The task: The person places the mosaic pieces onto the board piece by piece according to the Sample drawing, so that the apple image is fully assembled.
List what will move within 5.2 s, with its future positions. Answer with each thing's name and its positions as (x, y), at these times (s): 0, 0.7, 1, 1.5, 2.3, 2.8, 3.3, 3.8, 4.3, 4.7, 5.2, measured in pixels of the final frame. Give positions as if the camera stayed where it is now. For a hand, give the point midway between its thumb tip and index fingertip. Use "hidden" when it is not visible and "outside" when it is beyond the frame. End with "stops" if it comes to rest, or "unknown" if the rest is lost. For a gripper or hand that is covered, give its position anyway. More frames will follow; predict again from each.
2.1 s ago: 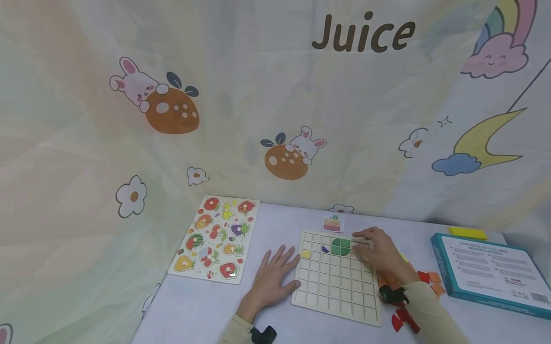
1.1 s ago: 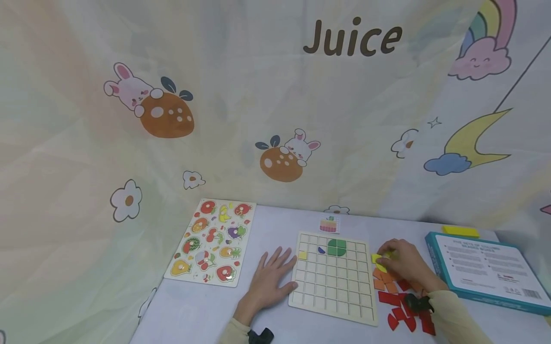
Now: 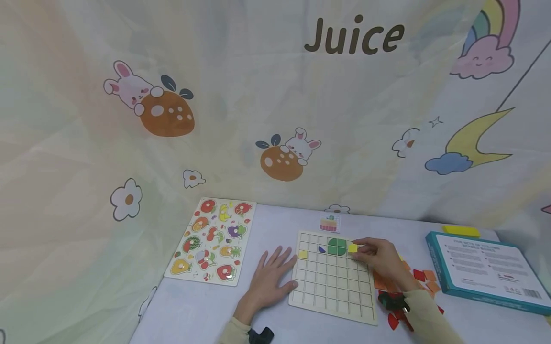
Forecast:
yellow square tile: (352, 247) (318, 252) (313, 255) stops
yellow square tile: hidden (387, 252) (387, 252) (387, 252) (387, 252) (387, 252) (387, 252) (387, 252) (386, 253) (383, 244) (369, 242)
right hand: (355, 251) (320, 256) (315, 258) (314, 258) (318, 256) (373, 244) (400, 256) (394, 255) (389, 254) (383, 244) (370, 242)

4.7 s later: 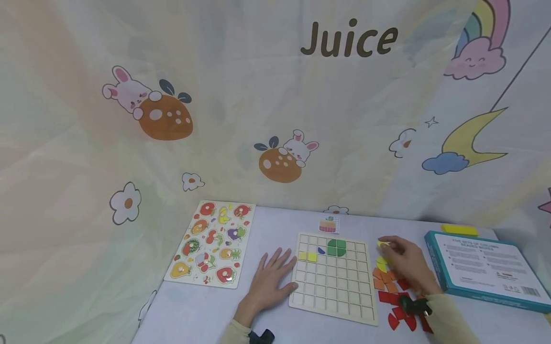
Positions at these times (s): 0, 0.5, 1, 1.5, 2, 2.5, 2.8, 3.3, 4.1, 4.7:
yellow square tile: (382, 244) (368, 242) (336, 249) (323, 258) stops
right hand: (382, 244) (369, 242) (340, 251) (324, 260) (324, 262) (324, 262) (324, 262) (326, 261) (356, 250) (389, 262)

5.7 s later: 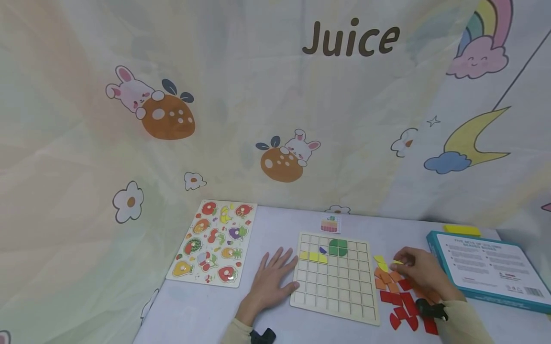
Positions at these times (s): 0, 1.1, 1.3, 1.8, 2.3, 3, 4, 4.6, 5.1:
yellow square tile: (380, 259) (388, 260) (388, 259) (394, 257) (394, 257) (379, 244) (363, 243) (344, 252) (333, 258)
right hand: (396, 266) (386, 265) (387, 263) (391, 258) (393, 261) (377, 245) (364, 241) (345, 253) (335, 262)

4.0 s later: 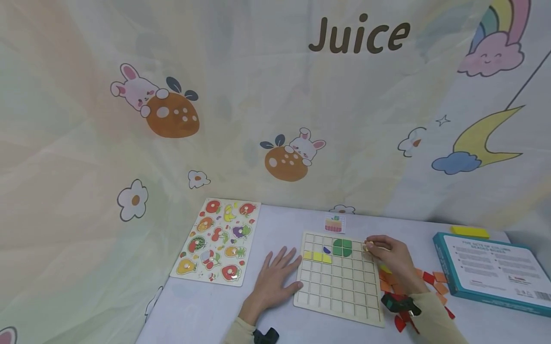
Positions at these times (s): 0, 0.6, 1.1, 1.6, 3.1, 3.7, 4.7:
yellow square tile: (368, 244) (349, 253) (338, 258) stops
yellow square tile: hidden (404, 270) (404, 270) (404, 270) hidden (405, 270) (392, 252)
right hand: (369, 241) (349, 254) (340, 262) (341, 262) (391, 272) (410, 268) (394, 254)

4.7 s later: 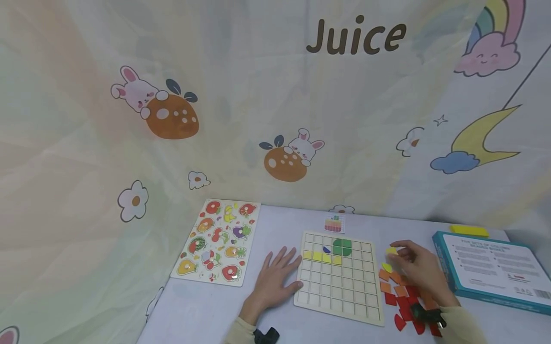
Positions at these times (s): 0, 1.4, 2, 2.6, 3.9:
yellow square tile: (392, 251) (347, 261) stops
yellow quarter-circle tile: (387, 268) hidden hidden (387, 266) (385, 254)
right hand: (394, 253) (352, 265) (357, 262) (389, 267) (386, 256)

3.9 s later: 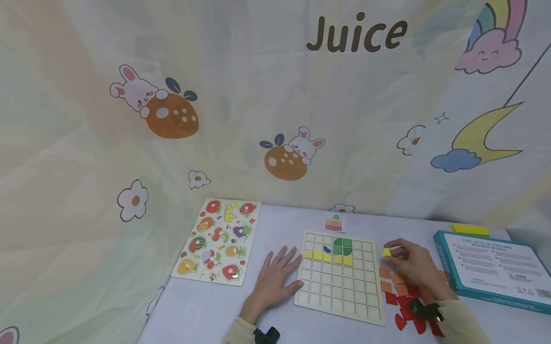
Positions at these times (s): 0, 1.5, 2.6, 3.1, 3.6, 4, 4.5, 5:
yellow quarter-circle tile: (386, 253) (360, 263) stops
right hand: (387, 255) (363, 267) (362, 266) (396, 261) (419, 274) (417, 274) (417, 274) (414, 264)

